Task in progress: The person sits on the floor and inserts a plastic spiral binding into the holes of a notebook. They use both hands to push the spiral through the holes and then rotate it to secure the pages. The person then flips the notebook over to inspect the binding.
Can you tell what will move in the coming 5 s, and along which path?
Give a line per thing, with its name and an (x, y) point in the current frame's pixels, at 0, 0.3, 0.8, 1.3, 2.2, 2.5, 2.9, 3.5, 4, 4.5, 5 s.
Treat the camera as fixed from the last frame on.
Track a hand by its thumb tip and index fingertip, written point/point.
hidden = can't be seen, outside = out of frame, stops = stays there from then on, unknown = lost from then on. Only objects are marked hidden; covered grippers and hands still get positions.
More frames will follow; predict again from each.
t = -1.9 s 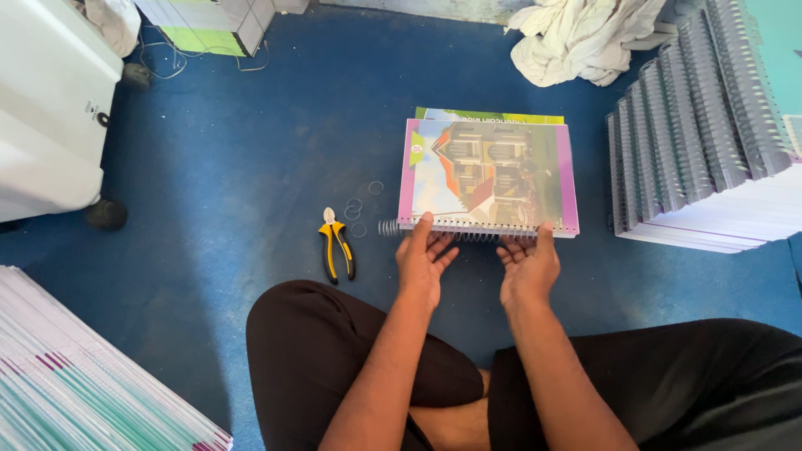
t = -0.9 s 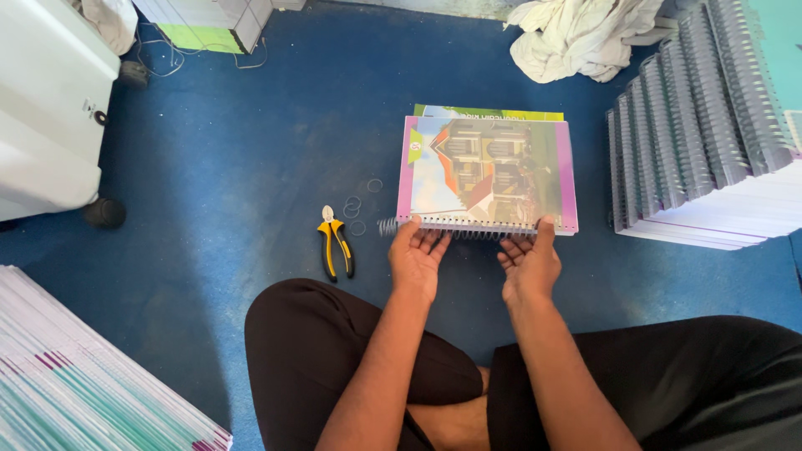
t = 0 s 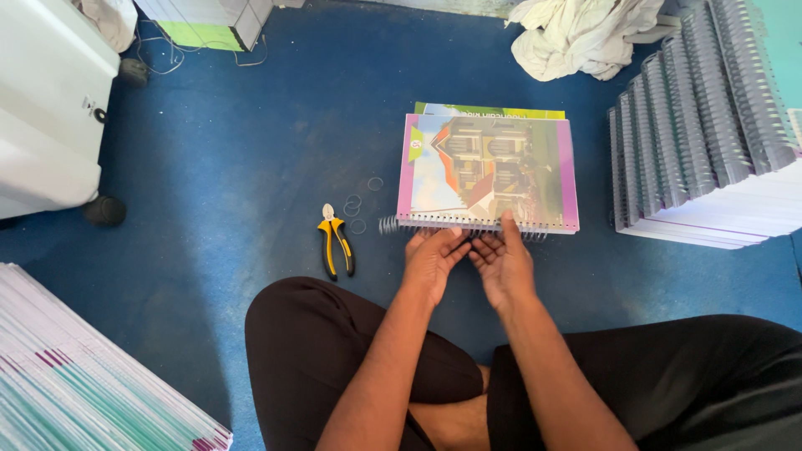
left hand: (454, 229)/(449, 219) (452, 219)/(448, 224) (421, 222)/(419, 215) (413, 213)/(422, 217) (426, 213)/(432, 218) (454, 225)/(450, 224) (434, 216)/(441, 219) (418, 217)/(414, 215) (411, 205)/(419, 212) (419, 219)/(414, 223) (415, 215)/(416, 218)
right hand: (508, 212)/(491, 227) (476, 231)/(477, 225) (492, 218)/(481, 226) (489, 225)/(494, 216) (495, 220)/(497, 223) (502, 215)/(493, 225) (507, 218)/(502, 216) (504, 212)/(495, 223) (501, 225)/(504, 216) (509, 214)/(502, 219) (511, 223)/(515, 221)

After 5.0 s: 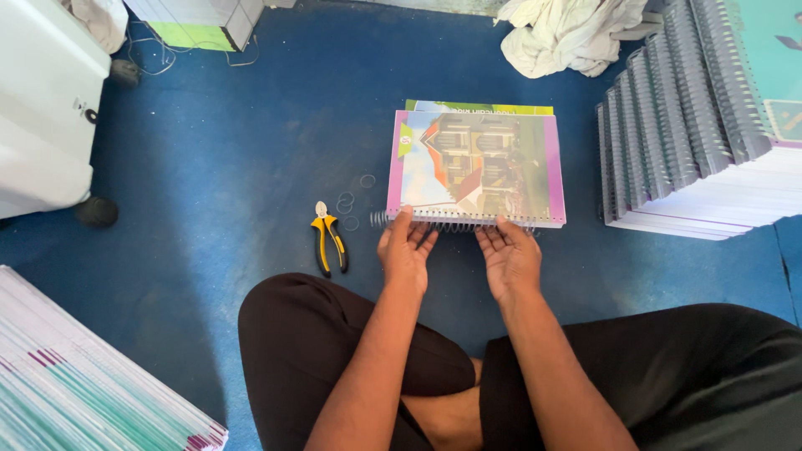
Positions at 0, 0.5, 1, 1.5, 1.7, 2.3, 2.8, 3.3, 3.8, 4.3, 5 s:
left hand: (407, 211)/(408, 214) (403, 215)/(406, 210) (400, 204)/(408, 212) (418, 212)/(416, 213) (415, 204)/(413, 220) (431, 211)/(431, 213) (412, 206)/(421, 206) (411, 202)/(407, 220) (397, 212)/(403, 206) (404, 198)/(401, 217) (441, 207)/(437, 218)
right hand: (502, 218)/(506, 215) (502, 218)/(501, 214) (502, 219)/(505, 215) (512, 208)/(501, 219) (503, 221)/(493, 213) (504, 210)/(489, 221) (544, 213)/(514, 215) (544, 218)/(518, 217) (546, 216)/(519, 219) (498, 214)/(495, 212) (482, 222)/(488, 212)

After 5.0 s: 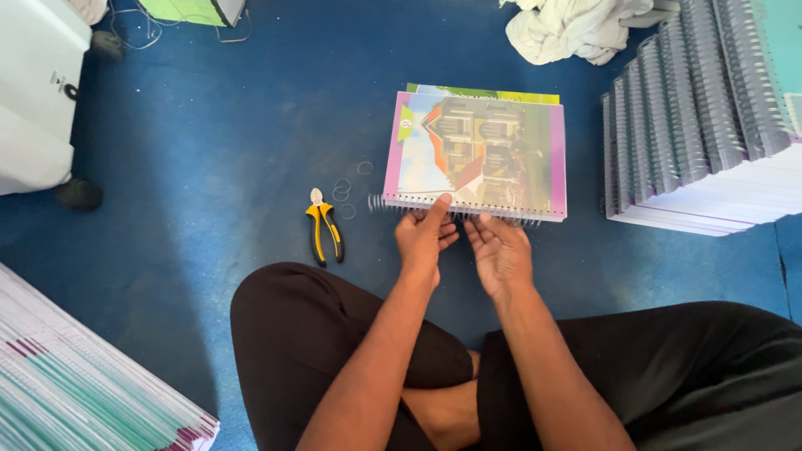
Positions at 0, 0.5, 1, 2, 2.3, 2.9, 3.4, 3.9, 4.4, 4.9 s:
left hand: (446, 198)/(440, 209) (405, 203)/(402, 197) (402, 192)/(400, 199) (421, 205)/(401, 195) (427, 198)/(417, 201) (420, 200)/(421, 201) (428, 197)/(428, 196) (440, 196)/(439, 205) (408, 198)/(411, 196) (402, 191)/(417, 196)
right hand: (487, 215)/(493, 205) (507, 203)/(495, 208) (502, 205)/(501, 211) (532, 200)/(521, 214) (508, 209)/(504, 207) (513, 204)/(500, 212) (505, 201)/(497, 214) (502, 206)/(496, 209) (517, 197)/(501, 214) (508, 203)/(501, 209)

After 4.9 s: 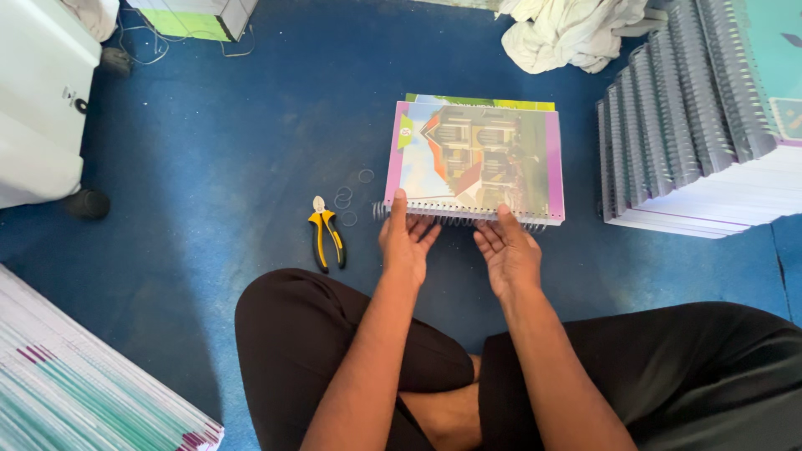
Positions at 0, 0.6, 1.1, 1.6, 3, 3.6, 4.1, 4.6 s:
left hand: (398, 198)/(413, 202) (412, 196)/(416, 211) (414, 199)/(427, 203) (431, 213)/(432, 205) (430, 203)/(434, 208) (420, 201)/(421, 214) (403, 206)/(409, 197) (399, 198)/(394, 211)
right hand: (502, 208)/(496, 215) (544, 209)/(513, 212) (550, 206)/(522, 217) (557, 203)/(523, 217) (502, 212)/(500, 213) (494, 216)/(491, 208) (503, 202)/(493, 219) (504, 215)/(504, 210)

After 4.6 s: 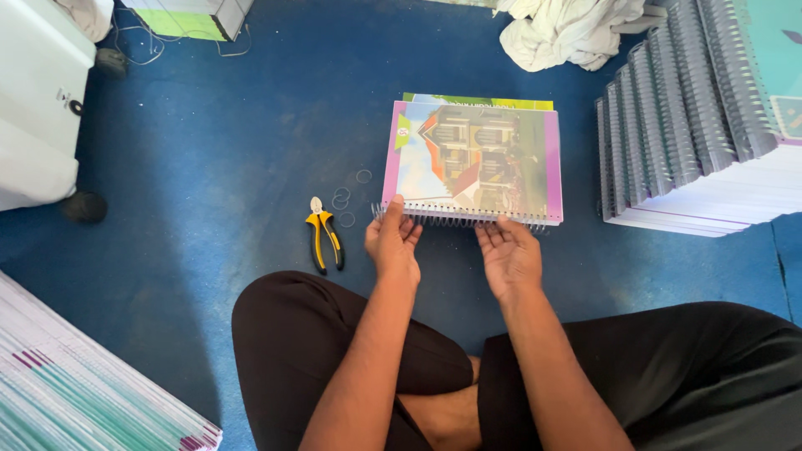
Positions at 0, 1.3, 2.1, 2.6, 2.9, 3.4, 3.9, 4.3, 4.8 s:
left hand: (397, 198)/(393, 211) (415, 206)/(413, 204) (437, 210)/(437, 207) (432, 201)/(437, 212) (418, 201)/(428, 205) (397, 204)/(407, 198) (405, 193)/(412, 211) (410, 204)/(416, 199) (416, 200)/(417, 207)
right hand: (503, 215)/(503, 210) (511, 202)/(498, 217) (508, 202)/(496, 219) (556, 216)/(527, 212) (560, 214)/(526, 215) (559, 209)/(531, 215) stops

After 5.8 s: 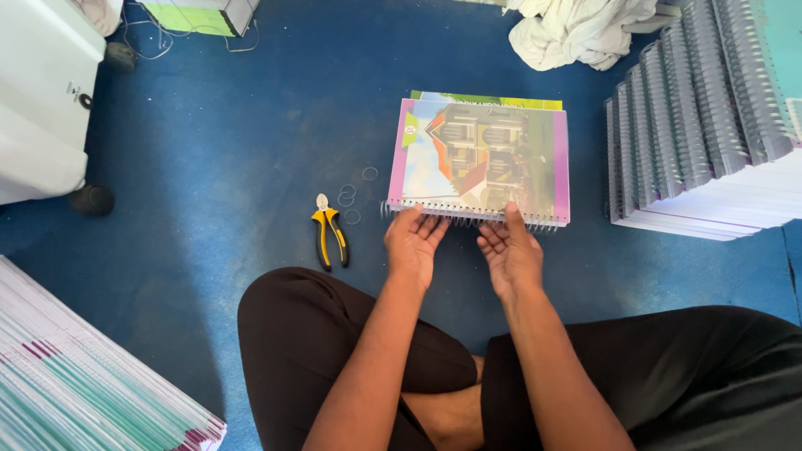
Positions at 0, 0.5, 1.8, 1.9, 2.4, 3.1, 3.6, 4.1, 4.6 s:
left hand: (415, 207)/(420, 201) (425, 197)/(421, 210) (420, 200)/(424, 199) (417, 205)/(425, 201) (414, 198)/(424, 205) (406, 192)/(412, 213) (444, 206)/(443, 214) (429, 200)/(436, 201) (427, 199)/(428, 213)
right hand: (511, 204)/(498, 218) (497, 216)/(498, 206) (504, 206)/(494, 215) (505, 203)/(493, 216) (496, 210)/(495, 209) (491, 215)/(496, 208) (499, 209)/(490, 215) (490, 211)/(489, 217) (496, 215)/(496, 209)

